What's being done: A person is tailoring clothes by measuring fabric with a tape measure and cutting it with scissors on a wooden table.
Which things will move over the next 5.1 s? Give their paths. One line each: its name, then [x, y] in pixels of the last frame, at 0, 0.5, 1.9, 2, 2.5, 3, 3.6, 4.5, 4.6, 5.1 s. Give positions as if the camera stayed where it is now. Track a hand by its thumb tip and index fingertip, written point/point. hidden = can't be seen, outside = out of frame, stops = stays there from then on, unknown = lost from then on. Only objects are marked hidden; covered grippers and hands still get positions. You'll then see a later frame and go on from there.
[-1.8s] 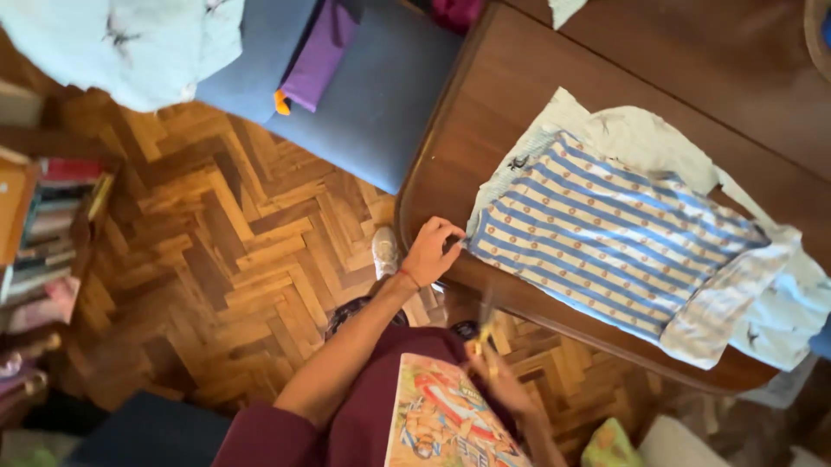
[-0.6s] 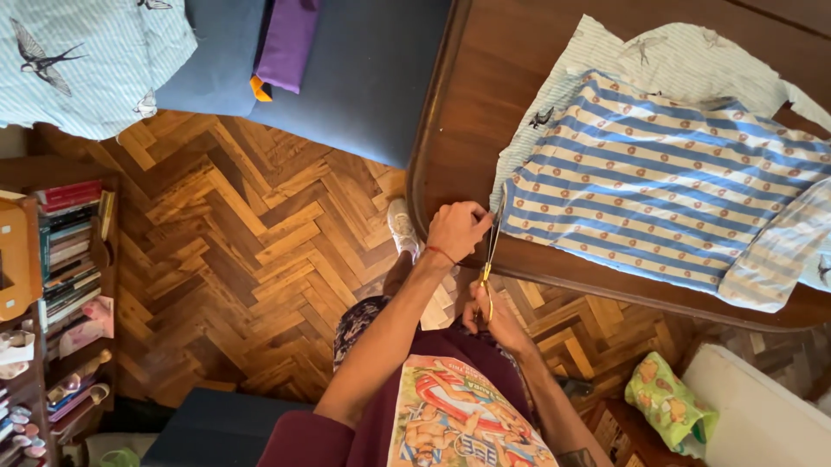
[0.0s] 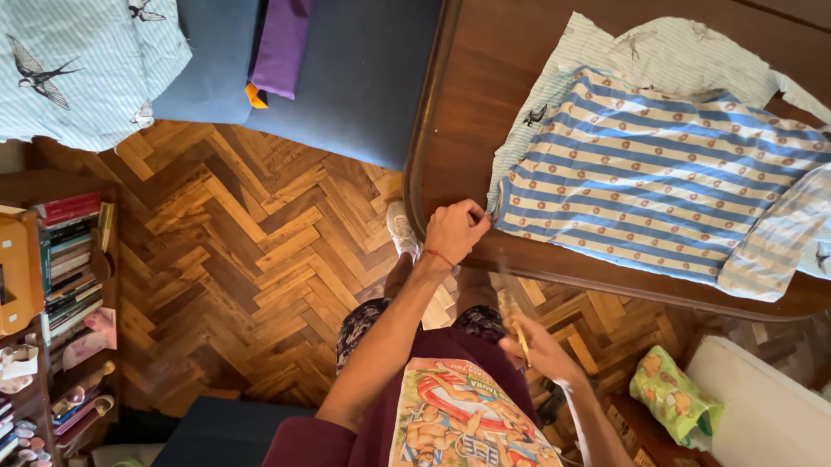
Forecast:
gold-handled scissors: [515, 324] [540, 231] [486, 279] [486, 271] [491, 254] [488, 259] stops
blue and white striped shirt: [660, 185] [661, 185] [695, 184] stops
left hand: [486, 218]/[482, 225] [487, 217]/[480, 218] [492, 220]/[483, 220] [492, 219]/[483, 220] [496, 220]/[487, 217] [495, 214]/[489, 215] [491, 211]/[481, 207] [484, 224]/[488, 196] [483, 224]/[487, 197] [486, 228]/[500, 209]
right hand: [502, 343]/[503, 342] [487, 227]/[531, 226] [480, 296]/[466, 313] [481, 285]/[469, 305] [481, 269]/[474, 290] stops

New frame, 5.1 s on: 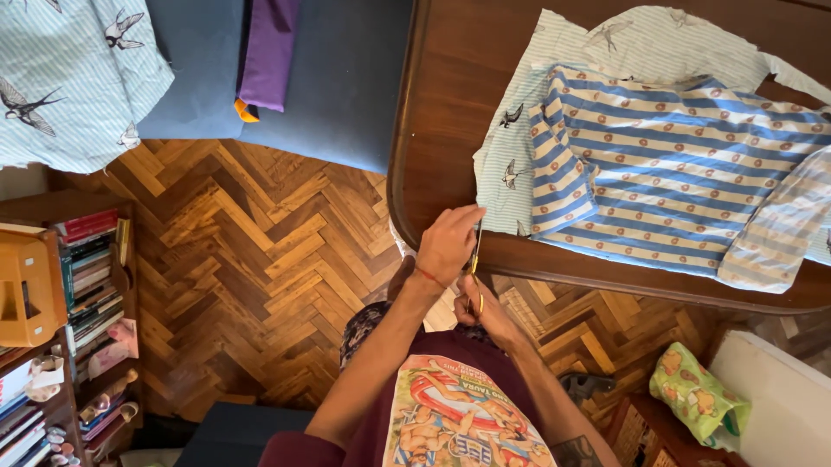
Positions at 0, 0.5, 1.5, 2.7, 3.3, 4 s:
gold-handled scissors: [474, 263] [472, 261] [473, 259] [480, 239] [484, 227] [488, 210]
left hand: [471, 229]/[484, 210] [472, 224]/[471, 201] stops
right hand: [469, 274]/[461, 297] [464, 274]/[461, 297] [465, 275]/[462, 291] [475, 255]/[467, 273] [482, 242]/[474, 258] [483, 229]/[479, 246]

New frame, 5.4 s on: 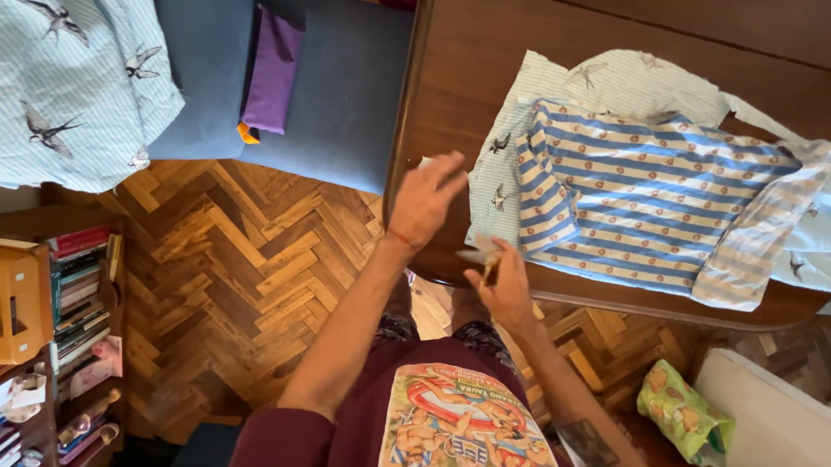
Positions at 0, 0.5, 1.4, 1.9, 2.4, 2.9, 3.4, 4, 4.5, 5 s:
gold-handled scissors: [487, 259] [463, 269] [502, 270] [596, 254] [569, 253] [474, 252] [470, 238] [467, 230] [472, 263] [432, 238]
blue and white striped shirt: [660, 202] [660, 202] [660, 202] [657, 209] [646, 202] [638, 206] stops
left hand: [459, 180]/[466, 173] [475, 201]/[474, 195] [482, 208]/[470, 195] [481, 209]/[468, 196] [475, 207]/[467, 193] [471, 209]/[466, 195] [469, 209]/[465, 195] [473, 188]/[465, 167] [470, 189]/[466, 179] [472, 189]/[466, 180]
right hand: [459, 269]/[489, 233] [455, 280]/[475, 245] [476, 269]/[496, 249] [547, 240]/[585, 246] [524, 228]/[571, 247] [466, 251]/[484, 242] [471, 245]/[484, 225] [459, 238]/[475, 233] [447, 248]/[466, 257] [420, 244]/[400, 255]

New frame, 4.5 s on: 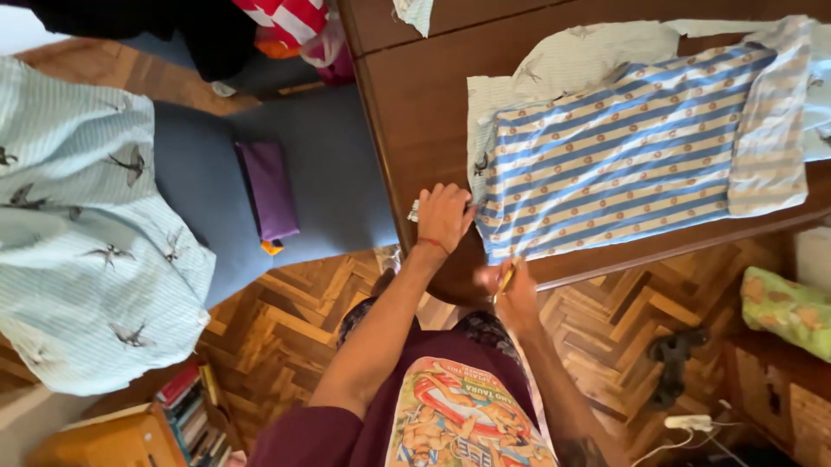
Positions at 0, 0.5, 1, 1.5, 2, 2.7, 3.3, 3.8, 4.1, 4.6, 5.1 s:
gold-handled scissors: [506, 275] [461, 268] [468, 251] [472, 244] [475, 237] [478, 220] [481, 200] [482, 183] [482, 172] [488, 150] [488, 133]
long fabric strip: hidden hidden hidden hidden hidden [474, 186] [475, 173] [475, 166] [477, 160] [481, 154] [480, 150]
left hand: [475, 210]/[467, 203] [476, 210]/[467, 204] [472, 208]/[462, 189] [472, 208]/[458, 189] [471, 208]/[459, 190] [467, 209]/[464, 190] [468, 207]/[475, 176] [465, 209]/[473, 177] stops
right hand: [477, 272]/[499, 270] [453, 280]/[440, 295] [458, 263]/[450, 278] [461, 256]/[459, 275] [467, 248]/[465, 268] [466, 228]/[464, 249] [471, 207]/[468, 230] [470, 188]/[469, 213] [471, 180]/[471, 205] [479, 155]/[477, 184] [482, 136]/[480, 168]

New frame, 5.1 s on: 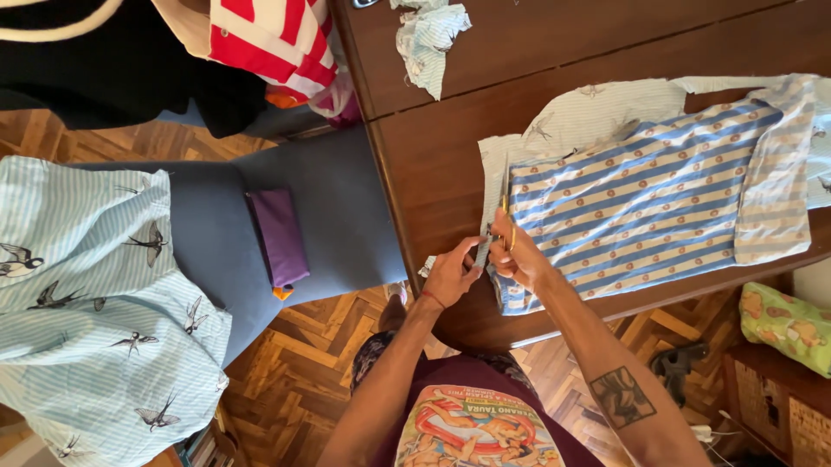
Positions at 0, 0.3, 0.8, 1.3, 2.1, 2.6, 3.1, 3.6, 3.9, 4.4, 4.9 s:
gold-handled scissors: [504, 202] [505, 188] [508, 162] [597, 287] [642, 379] [695, 403] [570, 356] [494, 377] [537, 399] outside outside
long fabric strip: [491, 202] [490, 202] [487, 207] [476, 180] [473, 71] stops
left hand: [478, 270]/[483, 241] [478, 270]/[483, 241] [478, 270]/[484, 242] [490, 156]/[490, 145] [528, 251]/[532, 207] [564, 319]/[556, 284] [490, 333]/[492, 314] [396, 307]/[402, 290] [450, 347]/[457, 330] [627, 424]/[633, 402] [734, 421]/[727, 399]
right hand: [497, 207]/[495, 235] [501, 193]/[498, 219] [505, 169]/[504, 195] [616, 303]/[575, 308] [647, 385]/[622, 396] [696, 413]/[675, 420] [555, 357]/[545, 397] [472, 380]/[469, 391] [511, 397]/[507, 415] outside [808, 448]/[813, 458]

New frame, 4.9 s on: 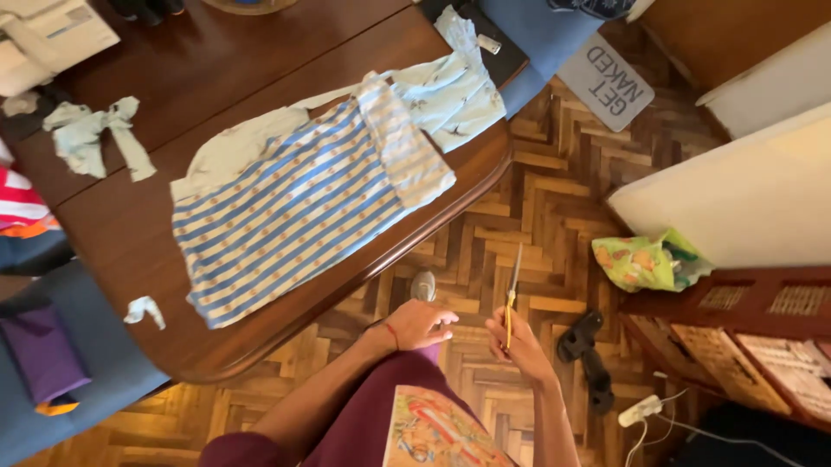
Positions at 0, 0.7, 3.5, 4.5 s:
gold-handled scissors: [510, 298] [563, 147] [448, 54] [448, 54]
yellow and white tape measure: hidden outside outside [477, 2]
left hand: [454, 333]/[455, 319] [583, 172]/[565, 149] [443, 78]/[436, 80] [486, 66]/[479, 72]
right hand: [486, 322]/[501, 330] [554, 178]/[544, 172] outside outside

